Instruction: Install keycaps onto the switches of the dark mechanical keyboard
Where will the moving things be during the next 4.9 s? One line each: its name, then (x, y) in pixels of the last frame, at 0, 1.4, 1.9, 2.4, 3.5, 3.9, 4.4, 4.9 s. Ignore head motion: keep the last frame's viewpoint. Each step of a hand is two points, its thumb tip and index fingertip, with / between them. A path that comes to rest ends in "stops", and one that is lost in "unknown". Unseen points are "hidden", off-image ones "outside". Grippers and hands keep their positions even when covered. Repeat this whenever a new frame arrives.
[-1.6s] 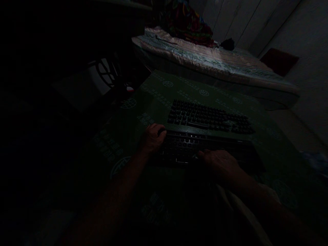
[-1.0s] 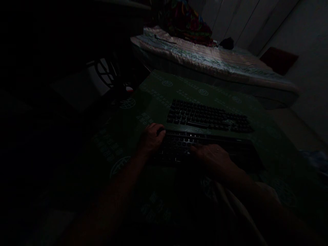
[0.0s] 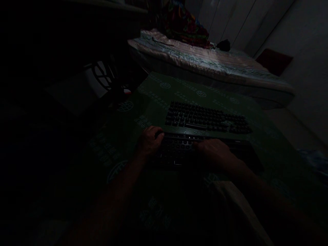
small blue cleaning cloth: (195, 148) (197, 139) (200, 139) (200, 146) (211, 145) (218, 138) (215, 139) (219, 138)
right hand: (196, 151)/(194, 151) (201, 142)/(197, 142) (206, 142)/(202, 142) (206, 153)/(202, 153) (213, 148)/(209, 149) (222, 141)/(218, 143) (220, 141)/(217, 143) (225, 141)/(221, 142)

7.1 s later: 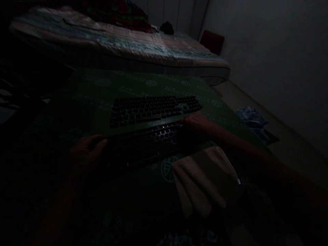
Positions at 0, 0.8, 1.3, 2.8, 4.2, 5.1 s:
small blue cleaning cloth: (183, 124) (185, 125) (187, 124) (165, 126) (166, 126) (168, 126)
right hand: (186, 125)/(184, 125) (189, 127)/(186, 128) (189, 126)/(186, 127) (168, 127)/(170, 129) (170, 126)/(170, 127) (173, 125)/(174, 127)

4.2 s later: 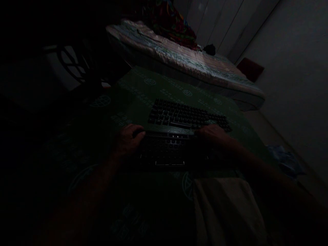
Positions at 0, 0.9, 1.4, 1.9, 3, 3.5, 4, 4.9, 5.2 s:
small blue cleaning cloth: (197, 135) (199, 136) (199, 135) (203, 135) (202, 134) (204, 134) (205, 135) stops
right hand: (201, 137)/(199, 138) (205, 137)/(204, 139) (206, 136)/(204, 138) (208, 138)/(206, 140) (207, 136)/(205, 139) (209, 136)/(207, 138) (209, 137)/(207, 139) (209, 135)/(207, 137) (211, 136)/(209, 138)

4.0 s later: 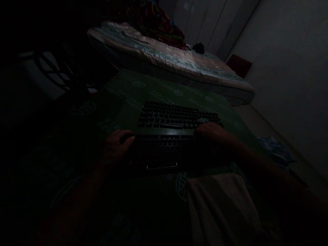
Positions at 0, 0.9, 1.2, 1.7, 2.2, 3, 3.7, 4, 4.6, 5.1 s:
small blue cleaning cloth: (197, 134) (197, 133) (198, 132) (200, 132) (201, 132) (178, 162) (182, 173) (195, 174) (198, 159) (213, 138)
left hand: (133, 137)/(133, 136) (133, 137)/(133, 136) (133, 137)/(133, 135) (134, 137)/(133, 135) (134, 137)/(133, 135) (173, 171)/(176, 160) (175, 167)/(173, 167) (179, 165)/(175, 164) (182, 165)/(181, 165) (149, 132)/(148, 130)
right hand: (201, 136)/(199, 138) (200, 134)/(199, 137) (203, 135)/(201, 137) (204, 135)/(202, 137) (206, 134)/(204, 136) (183, 166)/(181, 170) (188, 188)/(182, 182) (180, 201)/(176, 175) (183, 163)/(184, 162) (200, 138)/(201, 140)

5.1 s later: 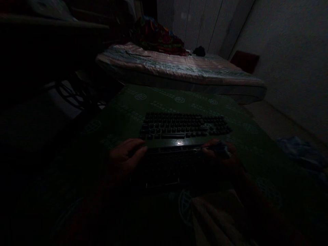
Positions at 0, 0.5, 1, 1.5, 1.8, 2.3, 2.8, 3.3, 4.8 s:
small blue cleaning cloth: (217, 149) (212, 145) (210, 147) (204, 152) (192, 165) (189, 164) (190, 164) (212, 143) (209, 144)
left hand: (147, 148)/(147, 145) (136, 147)/(134, 147) (138, 148)/(136, 149) (163, 163)/(162, 154) (174, 174)/(176, 171) (172, 174)/(174, 177) (174, 174)/(176, 174) (155, 155)/(155, 151) (137, 148)/(136, 150)
right hand: (202, 150)/(205, 152) (201, 146)/(202, 147) (200, 149)/(201, 150) (192, 155)/(192, 154) (179, 172)/(179, 170) (183, 170)/(182, 166) (181, 168)/(183, 168) (204, 142)/(206, 144) (200, 144)/(203, 146)

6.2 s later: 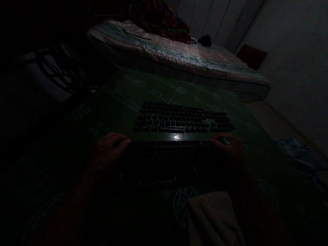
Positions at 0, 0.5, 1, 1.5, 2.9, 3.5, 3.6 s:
small blue cleaning cloth: (220, 141) (224, 140) (224, 141) (227, 140) (230, 141) (229, 142) (234, 140)
right hand: (210, 141)/(212, 143) (214, 140)/(216, 142) (214, 140)/(216, 142) (214, 139)/(216, 141) (220, 140)/(222, 142) stops

